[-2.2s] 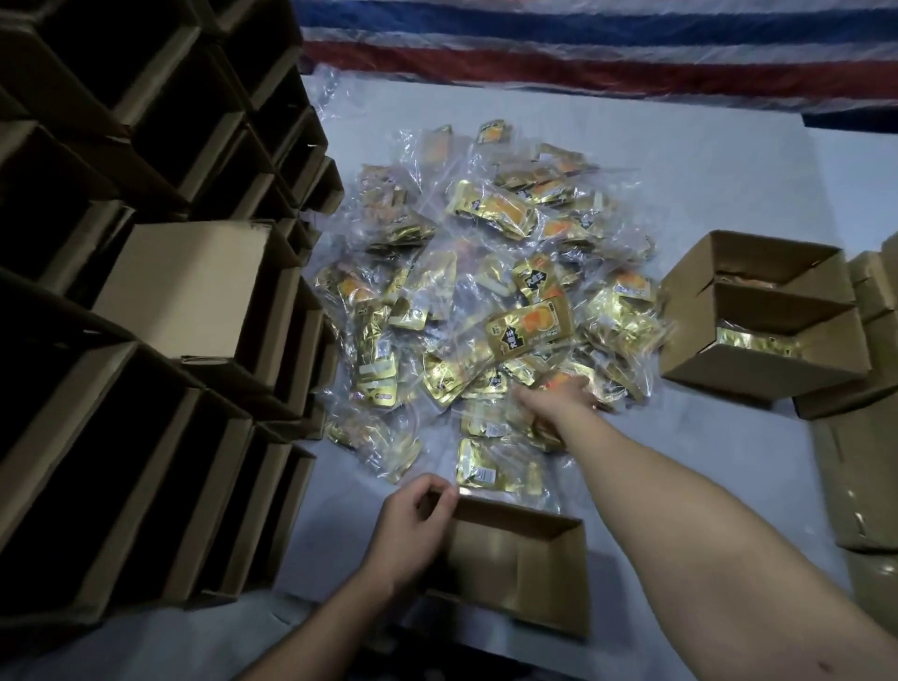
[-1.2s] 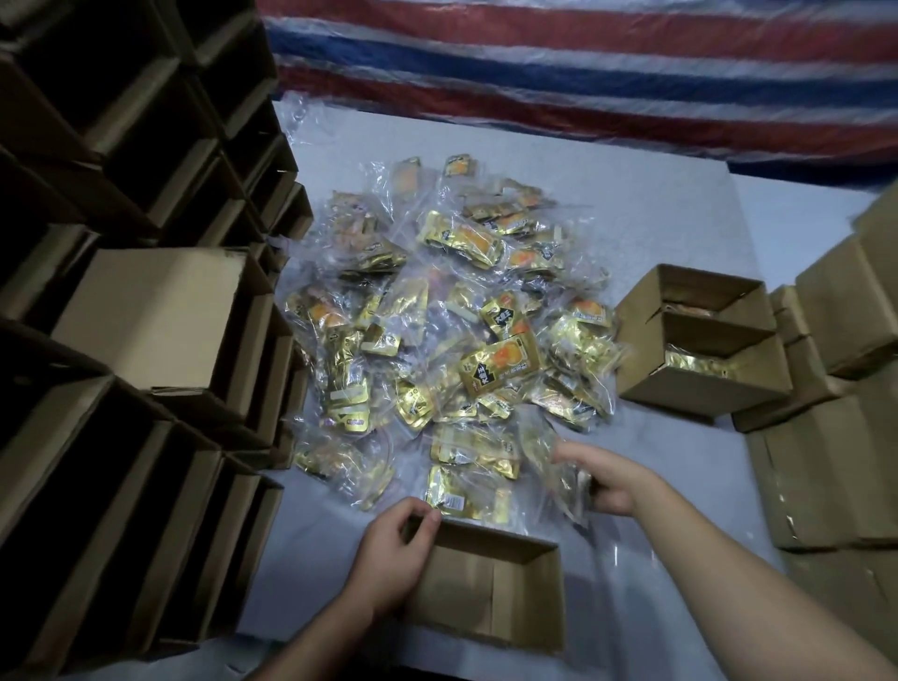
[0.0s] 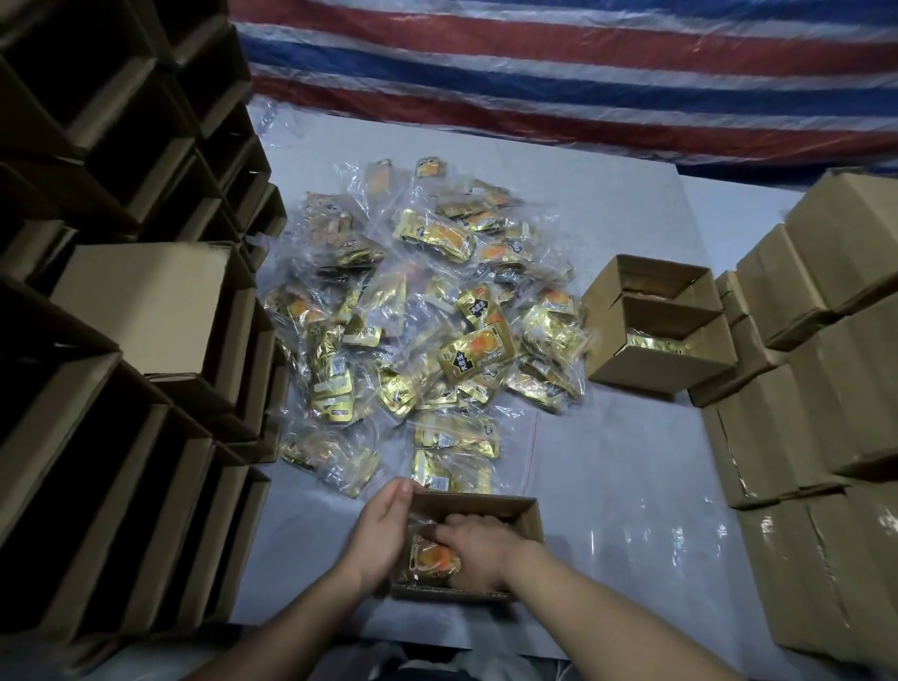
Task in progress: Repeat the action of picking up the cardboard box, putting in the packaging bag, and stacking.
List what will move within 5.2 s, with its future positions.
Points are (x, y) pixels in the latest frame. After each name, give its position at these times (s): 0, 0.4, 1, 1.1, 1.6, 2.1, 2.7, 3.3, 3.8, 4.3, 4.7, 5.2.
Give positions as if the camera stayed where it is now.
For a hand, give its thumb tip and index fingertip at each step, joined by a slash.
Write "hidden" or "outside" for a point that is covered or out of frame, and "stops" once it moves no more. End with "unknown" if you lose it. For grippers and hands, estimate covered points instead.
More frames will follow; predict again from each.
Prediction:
open cardboard box: (466, 545) (467, 545) (468, 547) (473, 540) (475, 528) (473, 529) (473, 539) (474, 554) (474, 554) (474, 590) (473, 557) (476, 534)
clear bag of gold snack packets: (442, 559) (446, 559) (456, 546) stops
clear bag of gold snack packets: (476, 350) (476, 350) (476, 350) (476, 350) (474, 348) (470, 353) (491, 356) (474, 351) (504, 369) (509, 458) (470, 519) (453, 533)
left hand: (406, 484)/(424, 499) (408, 484)/(424, 500) (410, 487)/(425, 505) (411, 487)/(426, 506) (410, 490)/(423, 489) (411, 486)/(426, 485) (410, 493)/(424, 495) (408, 334)/(430, 361) (467, 368)/(514, 375) (443, 536)/(440, 508) (418, 496)/(430, 509) (438, 482)/(445, 489)
right hand: (449, 581)/(428, 535) (433, 542)/(444, 563) (454, 470)/(446, 496) (481, 419)/(470, 432) (498, 362)/(479, 307) (490, 372)/(453, 321) (486, 378)/(481, 356) (456, 366)/(476, 350) (468, 404)/(482, 380) (485, 489)/(495, 443) (479, 563)/(478, 526) (487, 549)/(465, 507)

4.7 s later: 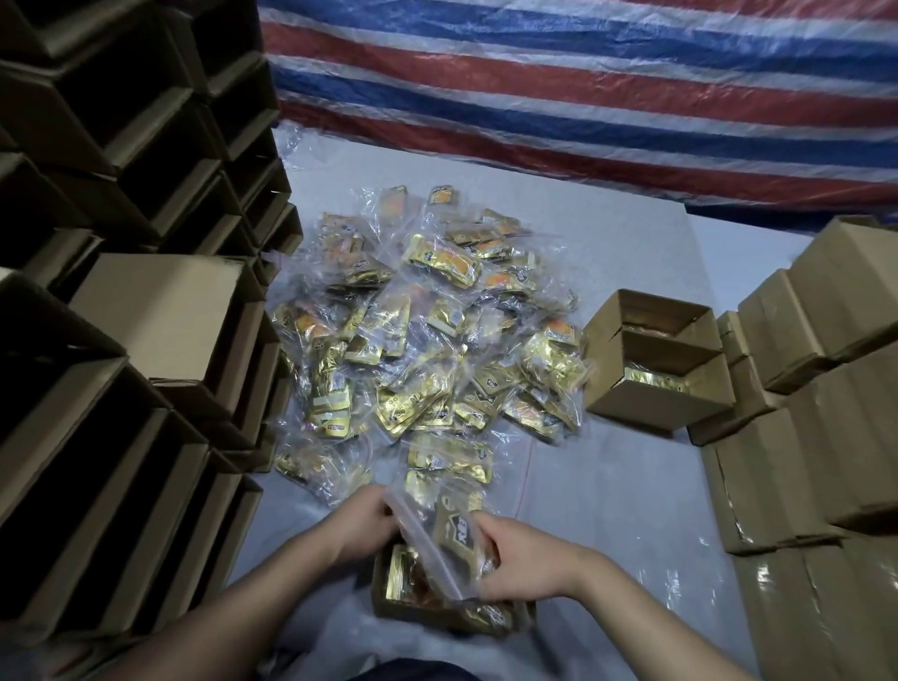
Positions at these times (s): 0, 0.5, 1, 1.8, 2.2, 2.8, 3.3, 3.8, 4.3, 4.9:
open cardboard box: (452, 583) (457, 559) (459, 560) (464, 564) (532, 588) (653, 546) (670, 490) (672, 421) (665, 392) (661, 392)
open cardboard box: (659, 382) (659, 382) (659, 382) (659, 382) (659, 382) (659, 382) (659, 382) (659, 382) (657, 333) (641, 340)
open cardboard box: (652, 320) (652, 320) (652, 320) (652, 320) (652, 320) (652, 320) (652, 320) (652, 320) (651, 283) (639, 292)
clear bag of gold snack packets: (452, 543) (437, 558) (437, 566) (426, 566) (490, 589) (634, 546) (658, 492) (660, 422) (655, 392) (654, 390)
left hand: (405, 517)/(415, 531) (425, 505)/(432, 512) (424, 509)/(430, 512) (428, 511)/(434, 514) (489, 529)/(489, 546) (615, 491)/(616, 500) (625, 440)/(613, 476) (636, 376)/(606, 379) (631, 346)/(605, 353) (600, 354)/(580, 359)
right hand: (459, 590)/(461, 551) (471, 577)/(453, 532) (476, 581)/(476, 575) (428, 555)/(444, 589) (507, 569)/(515, 598) (696, 535)/(724, 505) (734, 500)/(734, 471) (735, 427)/(734, 399) (726, 395)/(724, 372) (714, 386)/(730, 375)

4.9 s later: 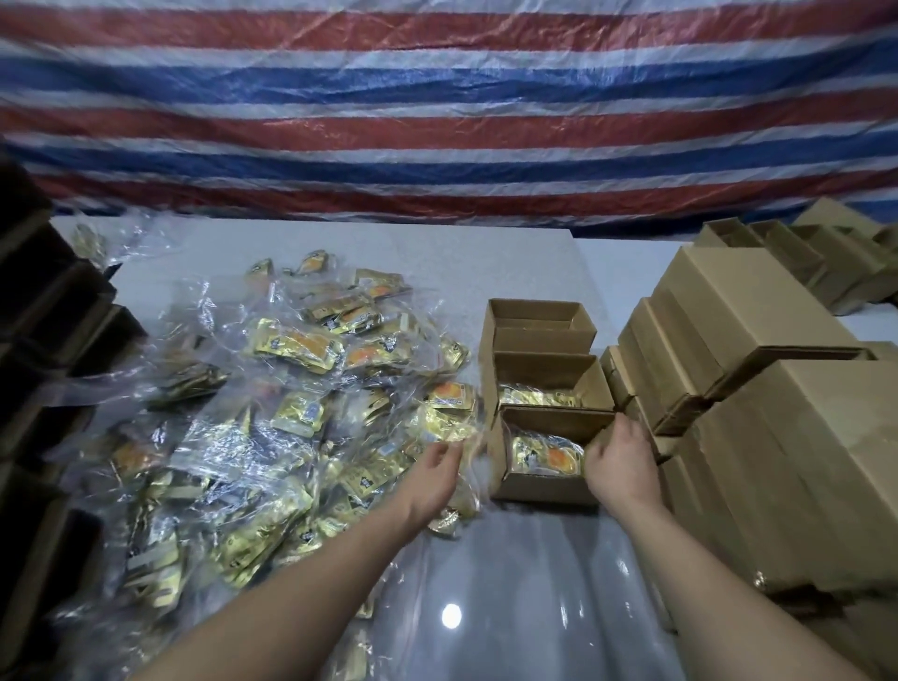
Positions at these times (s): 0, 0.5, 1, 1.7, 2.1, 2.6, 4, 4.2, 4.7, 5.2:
open cardboard box: outside outside outside outside outside (124, 529) outside outside outside outside
left hand: (460, 436)/(450, 437) (279, 522)/(288, 530) (184, 502)/(199, 491) outside outside (14, 571)/(40, 531) outside outside outside outside
right hand: (600, 442)/(617, 423) (482, 473)/(485, 457) (337, 478)/(336, 467) outside outside (240, 433)/(196, 409) (332, 631)/(332, 648) (297, 677)/(291, 671) outside/(297, 606) outside/(291, 563)

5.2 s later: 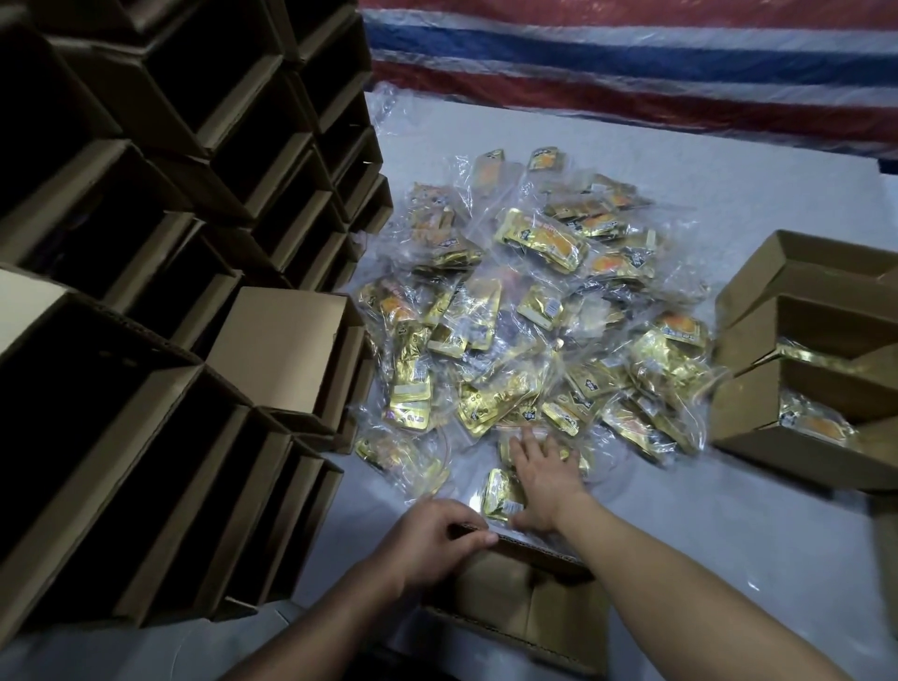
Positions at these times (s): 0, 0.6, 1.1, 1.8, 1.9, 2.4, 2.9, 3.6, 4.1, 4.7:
open cardboard box: (519, 604) (518, 604) (517, 616) (539, 581) (537, 570) (551, 573) (552, 571) (549, 567) (552, 565) (554, 561)
clear bag of gold snack packets: (516, 497) (516, 498) (533, 520) (640, 499) (617, 524) (552, 594) (514, 570) (516, 559) (525, 579) (525, 579)
left hand: (497, 536)/(496, 518) (496, 534)/(492, 522) (493, 542)/(487, 536) (518, 513)/(512, 521) (522, 504)/(518, 511) (522, 496)/(520, 513) (521, 496)/(521, 517) (519, 496)/(517, 513) stops
right hand: (505, 521)/(513, 433) (508, 528)/(492, 461) (530, 537)/(506, 488) (620, 455)/(615, 421) (585, 494)/(598, 434) (527, 587)/(539, 591) (522, 578)/(500, 541) (509, 558)/(510, 548) (578, 430)/(563, 450) (544, 471)/(533, 437)

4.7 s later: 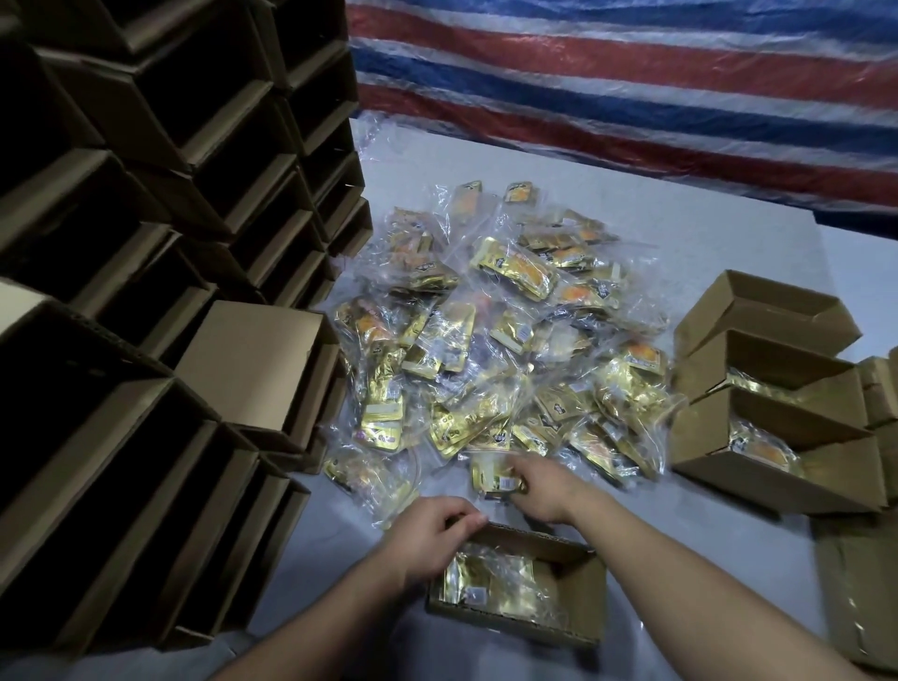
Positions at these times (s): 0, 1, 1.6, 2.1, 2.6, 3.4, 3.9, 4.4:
open cardboard box: (519, 584) (521, 609) (521, 605) (515, 618) (509, 615) (516, 609) (516, 606) (520, 595)
clear bag of gold snack packets: (508, 475) (533, 518) (576, 494) (628, 537) (521, 593) (485, 600) (485, 594) (510, 594)
left hand: (486, 513)/(488, 531) (495, 530)/(495, 529) (491, 528)/(489, 550) (489, 529)/(484, 547) (481, 525)/(472, 549) (480, 527)/(468, 554) (483, 528)/(470, 554) (499, 514)/(486, 536)
right hand: (512, 494)/(502, 459) (528, 549)/(523, 486) (560, 514)/(564, 484) (599, 492)/(572, 487) (530, 633)/(506, 592) (481, 592)/(481, 568) (493, 592)/(492, 595) (551, 568)/(559, 569)

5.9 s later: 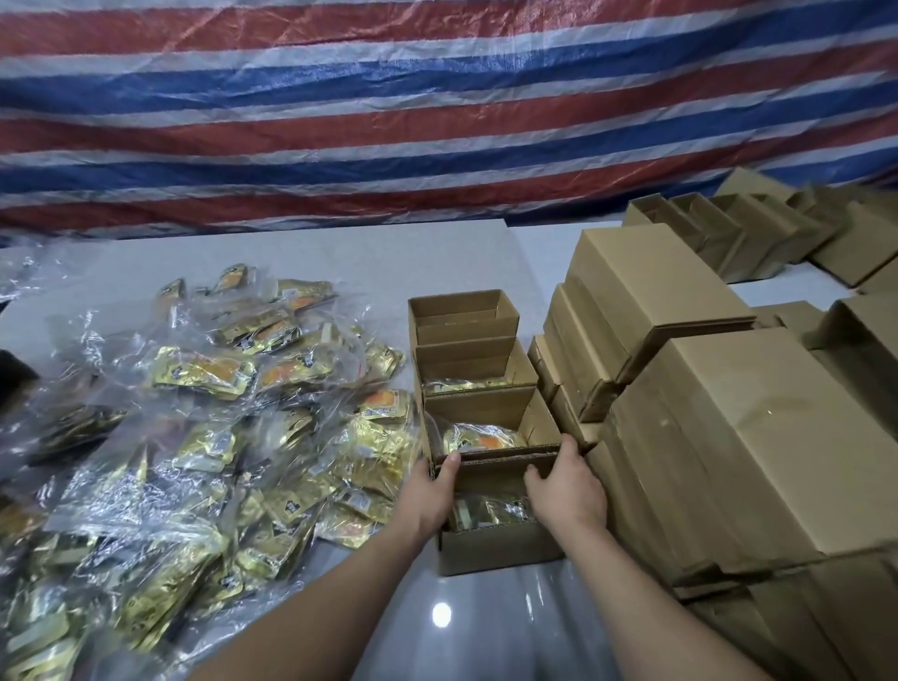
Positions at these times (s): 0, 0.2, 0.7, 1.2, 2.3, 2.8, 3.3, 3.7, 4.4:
open cardboard box: (498, 513) (497, 512) (492, 510) (487, 496) (482, 493) (473, 508) (489, 534) hidden hidden
clear bag of gold snack packets: (491, 513) (492, 511) (490, 509) (488, 495) (484, 491) (477, 508) hidden hidden hidden
left hand: (456, 447)/(439, 453) (457, 448)/(442, 455) (456, 445)/(441, 451) (452, 431)/(434, 436) (441, 428)/(431, 430) (423, 435)/(405, 436) (284, 447)/(294, 436) unknown
right hand: (533, 463)/(563, 437) (533, 464)/(562, 439) (530, 459)/(563, 435) (524, 450)/(557, 431) (511, 447)/(528, 429) (513, 459)/(526, 420) (406, 453)/(419, 422) outside unknown

